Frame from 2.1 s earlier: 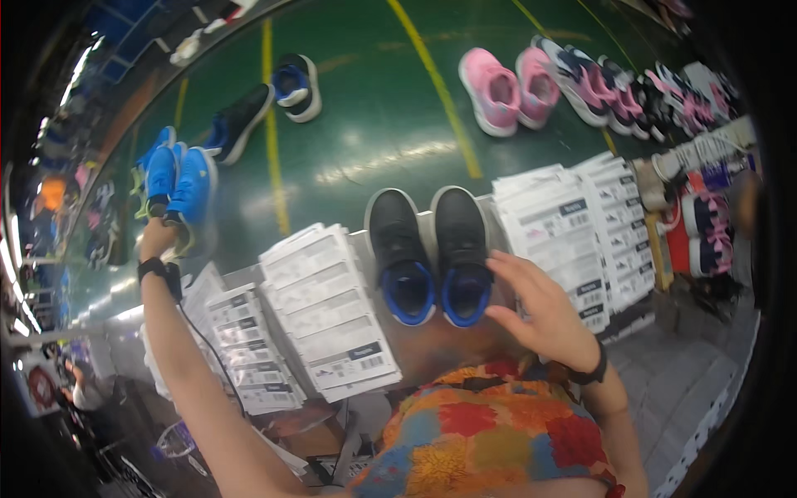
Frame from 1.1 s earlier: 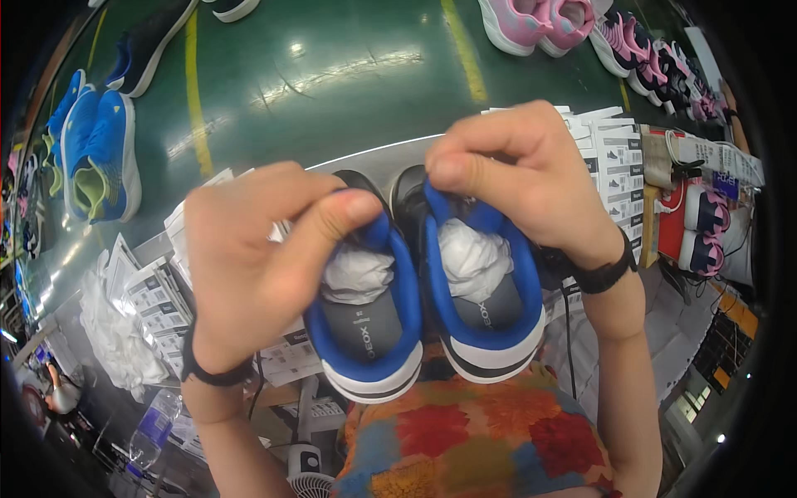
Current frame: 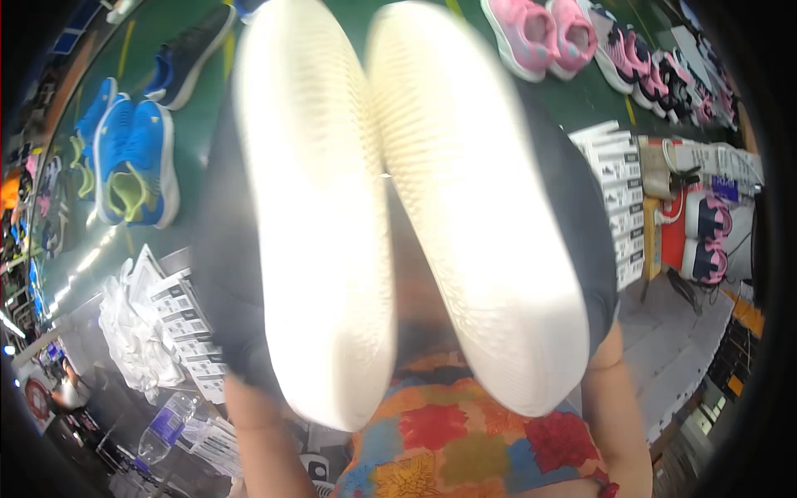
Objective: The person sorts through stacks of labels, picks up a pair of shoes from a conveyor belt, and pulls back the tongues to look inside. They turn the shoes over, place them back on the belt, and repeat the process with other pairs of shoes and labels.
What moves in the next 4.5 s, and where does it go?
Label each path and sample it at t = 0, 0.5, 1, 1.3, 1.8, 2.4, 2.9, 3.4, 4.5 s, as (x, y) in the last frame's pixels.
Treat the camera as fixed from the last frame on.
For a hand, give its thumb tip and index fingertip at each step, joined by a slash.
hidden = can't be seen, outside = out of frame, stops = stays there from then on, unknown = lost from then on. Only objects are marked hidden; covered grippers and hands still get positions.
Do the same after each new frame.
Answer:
black sneaker with blue lining: (305, 218) (377, 26) (421, 24) stops
black sneaker with blue lining: (492, 212) (469, 31) (492, 37) stops
black sneaker with blue lining: (189, 59) (189, 59) (189, 59) (189, 59) (189, 59) (189, 59) (189, 59) (189, 59) outside
stack of printed label sheets: (189, 326) (189, 326) (202, 328) (159, 374) (168, 348) hidden hidden hidden hidden
stack of mostly peeled label sheets: (148, 274) (148, 274) (148, 274) (172, 313) (143, 315) (182, 341) (170, 340) stops
barcode shoe label: hidden hidden hidden (186, 360) (203, 378) (232, 360) (212, 382) (183, 444) (630, 8)
left hand: (306, 235)/(273, 116) (392, 86)/(389, 56) (236, 334)/(170, 316) (156, 385)/(153, 344) (166, 355)/(156, 348) (205, 363)/(193, 362) (196, 372)/(189, 372) (199, 444)/(196, 449) (245, 7)/outside
right hand: (551, 242)/(553, 141) (486, 55)/(494, 29) (218, 317)/(220, 298) (179, 313)/(199, 300) (168, 325)/(167, 309) (200, 326)/(175, 312) (184, 323)/(196, 305) (171, 391)/(213, 348) (607, 238)/(636, 169)

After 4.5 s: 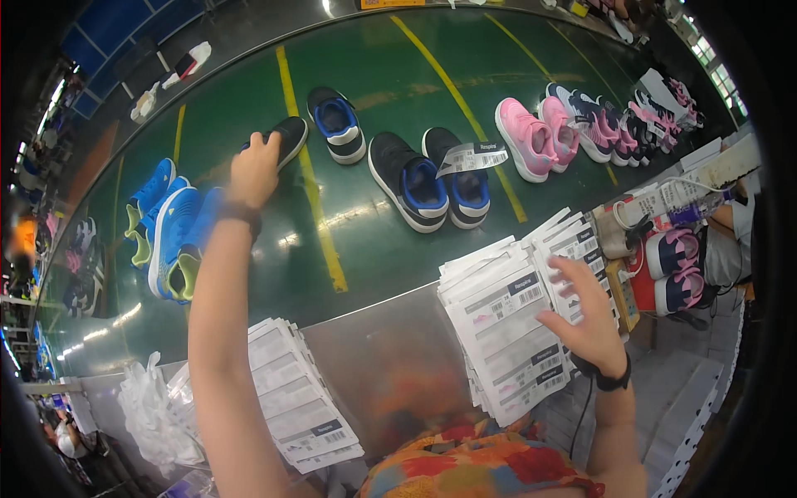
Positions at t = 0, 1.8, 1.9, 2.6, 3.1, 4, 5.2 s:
black sneaker with blue lining: (276, 146) (371, 373) (371, 373) (370, 415) (355, 405) (377, 422) (361, 196)
black sneaker with blue lining: (335, 124) (437, 336) (425, 343) (445, 385) (454, 384) (431, 398) (443, 192)
left hand: (272, 164)/(277, 139) (436, 431)/(431, 413) (437, 435)/(433, 417) (358, 375)/(344, 371) (333, 333)/(337, 335) (353, 434)/(363, 380) (337, 227)/(331, 190)
right hand: (543, 314)/(555, 256) (449, 448)/(470, 359) (450, 439)/(468, 358) (405, 349)/(401, 340) (386, 310)/(385, 307) (462, 396)/(421, 359) (461, 225)/(464, 188)

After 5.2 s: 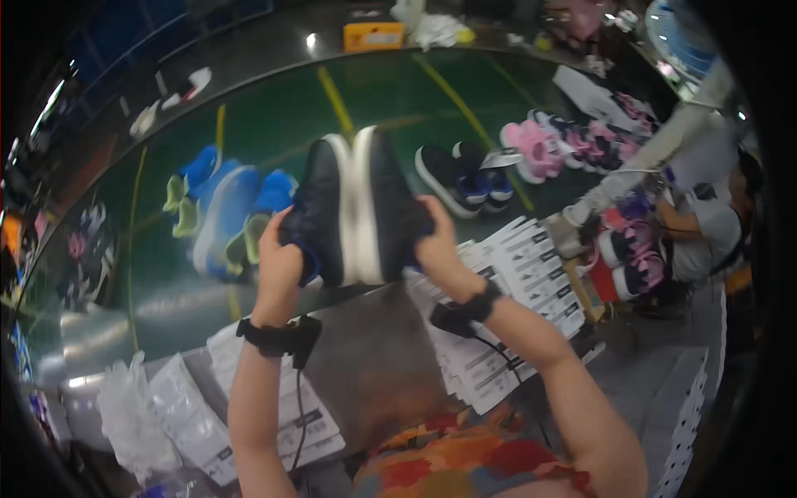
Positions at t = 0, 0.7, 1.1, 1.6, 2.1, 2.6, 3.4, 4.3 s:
black sneaker with blue lining: (321, 212) (322, 229) stops
black sneaker with blue lining: (389, 205) (365, 216) stops
stack of mostly peeled label sheets: (193, 417) (193, 417) (193, 417) (168, 429) (165, 423) (149, 424) (172, 429) (177, 438)
left hand: (302, 237)/(297, 208) (239, 492)/(195, 461) (218, 493)/(211, 478) (183, 477)/(185, 477) (147, 454)/(153, 452) (140, 451)/(152, 474) (203, 461)/(191, 464) (231, 484)/(220, 481)
right hand: (405, 229)/(405, 201) (265, 421)/(254, 407) (286, 447)/(254, 437) (277, 451)/(259, 439) (246, 444)/(235, 431) (216, 438)/(200, 428) (165, 411)/(176, 407) (178, 420)/(183, 418)

